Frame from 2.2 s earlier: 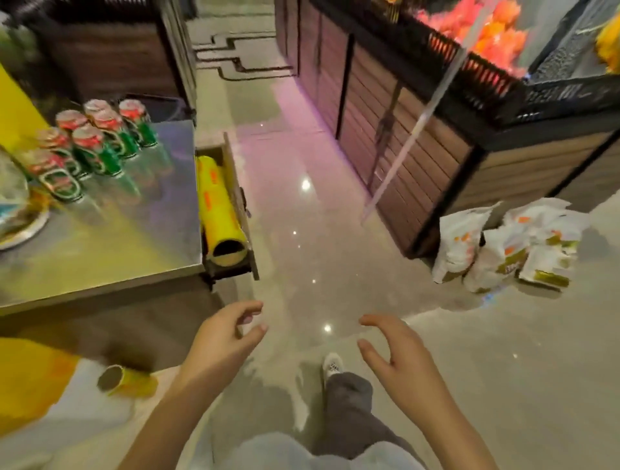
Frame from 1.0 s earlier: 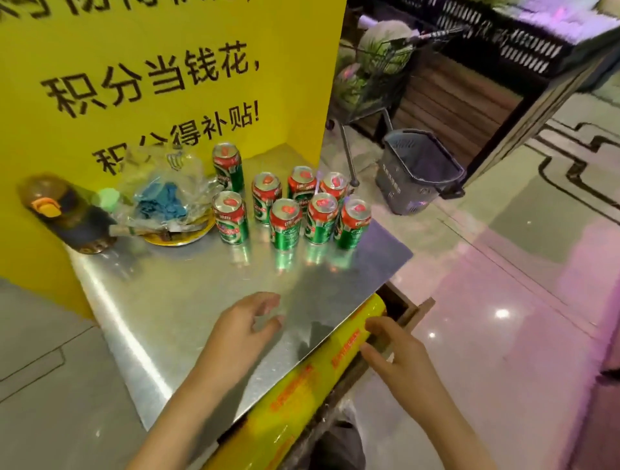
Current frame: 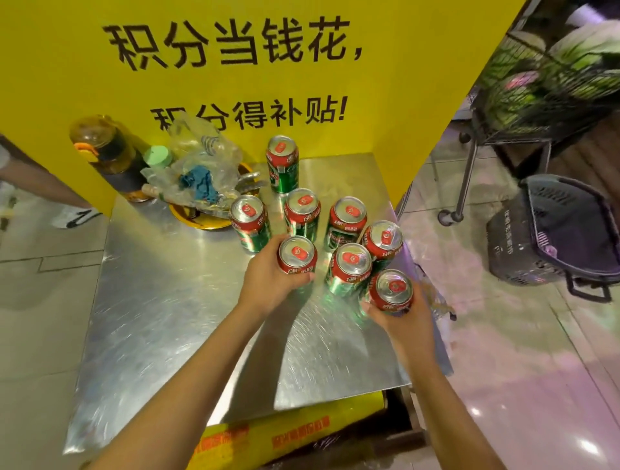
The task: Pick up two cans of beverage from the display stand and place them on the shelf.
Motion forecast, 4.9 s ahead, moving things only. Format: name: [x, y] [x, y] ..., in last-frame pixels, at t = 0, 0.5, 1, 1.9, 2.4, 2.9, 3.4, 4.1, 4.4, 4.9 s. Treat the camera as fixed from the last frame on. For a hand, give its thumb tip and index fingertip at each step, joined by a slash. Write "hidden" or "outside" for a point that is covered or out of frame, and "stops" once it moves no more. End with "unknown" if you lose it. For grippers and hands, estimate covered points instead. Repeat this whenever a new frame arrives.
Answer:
red and green Tsingtao beer can: [296, 262] [148, 370] outside hidden hidden hidden hidden hidden hidden hidden
red and green Tsingtao beer can: [389, 294] [286, 349] outside outside outside outside outside outside outside outside
left hand: [316, 276]/[299, 239] [154, 384]/[117, 351] outside unknown
right hand: [360, 307]/[386, 279] [247, 381]/[274, 337] outside outside outside outside outside unknown

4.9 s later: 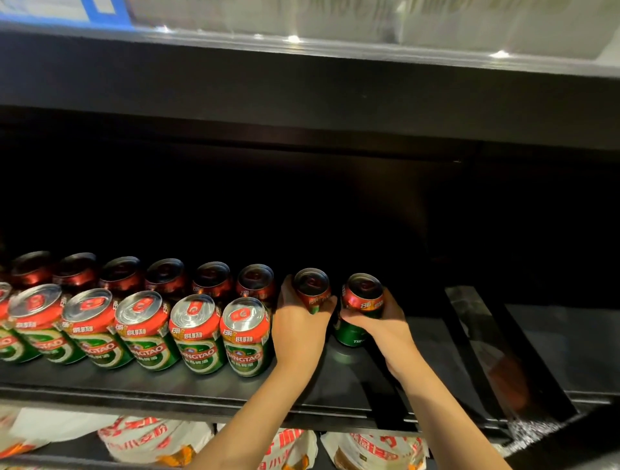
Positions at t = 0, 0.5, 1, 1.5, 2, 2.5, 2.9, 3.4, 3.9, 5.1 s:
red and green Tsingtao beer can: [312, 293] [311, 295] [311, 300] [313, 301] [313, 301] [313, 301] [312, 302] [314, 303] [313, 304] [302, 303]
red and green Tsingtao beer can: [359, 308] [356, 309] [355, 308] [353, 306] [353, 304] [353, 302] [354, 303] [355, 302] [353, 302] [342, 301]
left hand: [331, 298]/[300, 273] [325, 311]/[314, 308] [318, 323]/[300, 319] [322, 322]/[302, 320] [329, 320]/[305, 313] [325, 321]/[299, 318] [321, 325]/[302, 323] [328, 325]/[300, 316] [328, 326]/[297, 320] [314, 329]/[285, 321]
right hand: [340, 320]/[357, 288] [333, 338]/[360, 293] [329, 337]/[361, 300] [329, 338]/[357, 300] [335, 335]/[359, 302] [331, 332]/[362, 299] [337, 332]/[358, 304] [337, 332]/[362, 300] [337, 330]/[359, 302] [334, 335]/[349, 309]

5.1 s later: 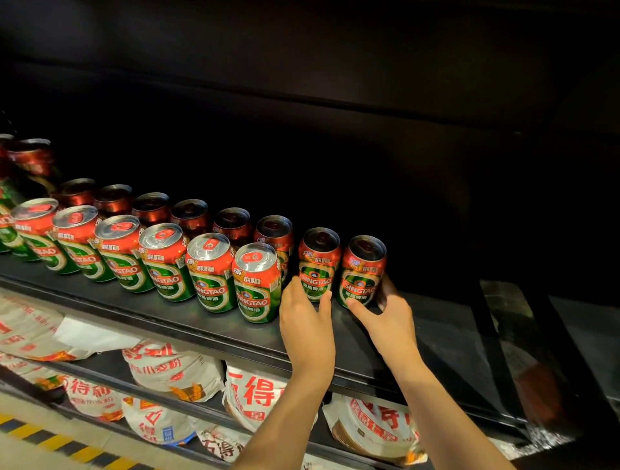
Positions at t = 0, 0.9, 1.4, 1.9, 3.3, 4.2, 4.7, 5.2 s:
left hand: [326, 290]/[299, 278] [324, 303]/[293, 273] [343, 358]/[343, 330] outside unknown
right hand: [346, 300]/[366, 278] [344, 301]/[362, 284] [394, 375]/[399, 345] outside unknown

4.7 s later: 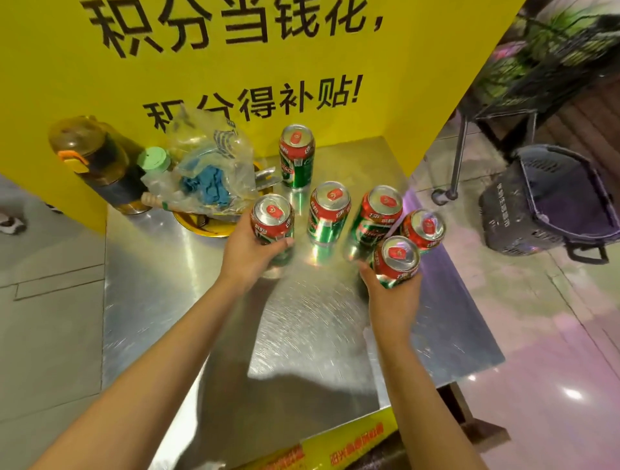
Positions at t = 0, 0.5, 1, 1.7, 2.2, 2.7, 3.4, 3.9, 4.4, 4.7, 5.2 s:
red and green Tsingtao beer can: [274, 227] [232, 262] outside hidden hidden hidden hidden hidden hidden hidden hidden
red and green Tsingtao beer can: [392, 265] [362, 279] outside hidden hidden hidden hidden hidden hidden hidden hidden
left hand: [295, 242]/[270, 206] [255, 280]/[228, 244] outside unknown
right hand: [359, 265]/[394, 256] [331, 290]/[362, 269] outside unknown

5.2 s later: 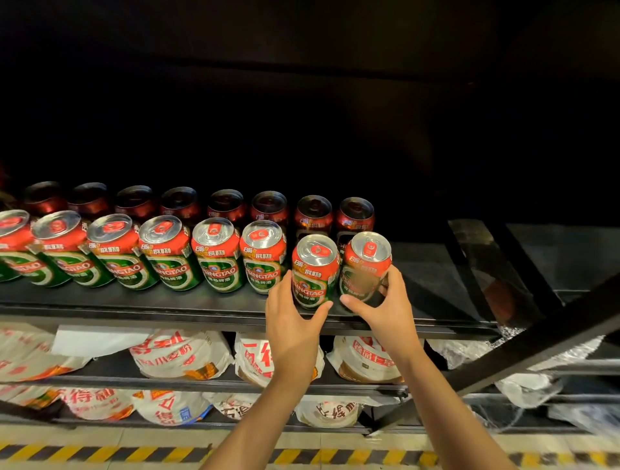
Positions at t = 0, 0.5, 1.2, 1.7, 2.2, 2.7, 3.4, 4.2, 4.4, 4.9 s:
left hand: [328, 299]/[291, 269] [324, 300]/[295, 274] [325, 298]/[293, 272] [324, 293]/[293, 274] [322, 287]/[292, 271] [319, 291]/[289, 270] [348, 419]/[363, 389] unknown
right hand: [341, 297]/[369, 261] [345, 296]/[368, 261] [347, 298]/[367, 264] [345, 293]/[367, 261] [344, 291]/[369, 260] [343, 292]/[369, 259] outside unknown

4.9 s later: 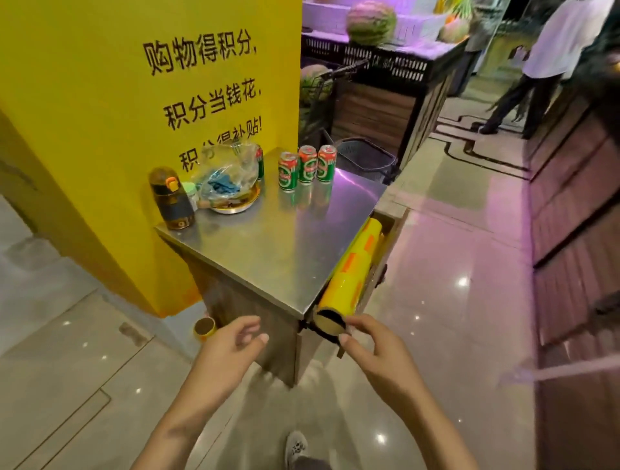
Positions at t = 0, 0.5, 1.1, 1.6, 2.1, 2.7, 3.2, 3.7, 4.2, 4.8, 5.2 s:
red and green Tsingtao beer can: [288, 171] [288, 171] [288, 171] [288, 168] [289, 193] [236, 357] outside hidden hidden hidden hidden
red and green Tsingtao beer can: [326, 164] [326, 164] [326, 164] [328, 162] [331, 173] [269, 269] outside hidden hidden hidden hidden
left hand: [266, 334]/[263, 314] [338, 217]/[335, 208] [301, 179]/[281, 179] [301, 167]/[281, 161] [301, 189]/[281, 183] [245, 342]/[209, 361] unknown
right hand: [342, 334]/[339, 317] [367, 233]/[365, 226] [329, 168]/[332, 156] [322, 168]/[325, 157] [327, 179]/[326, 168] [277, 291]/[254, 265] outside unknown

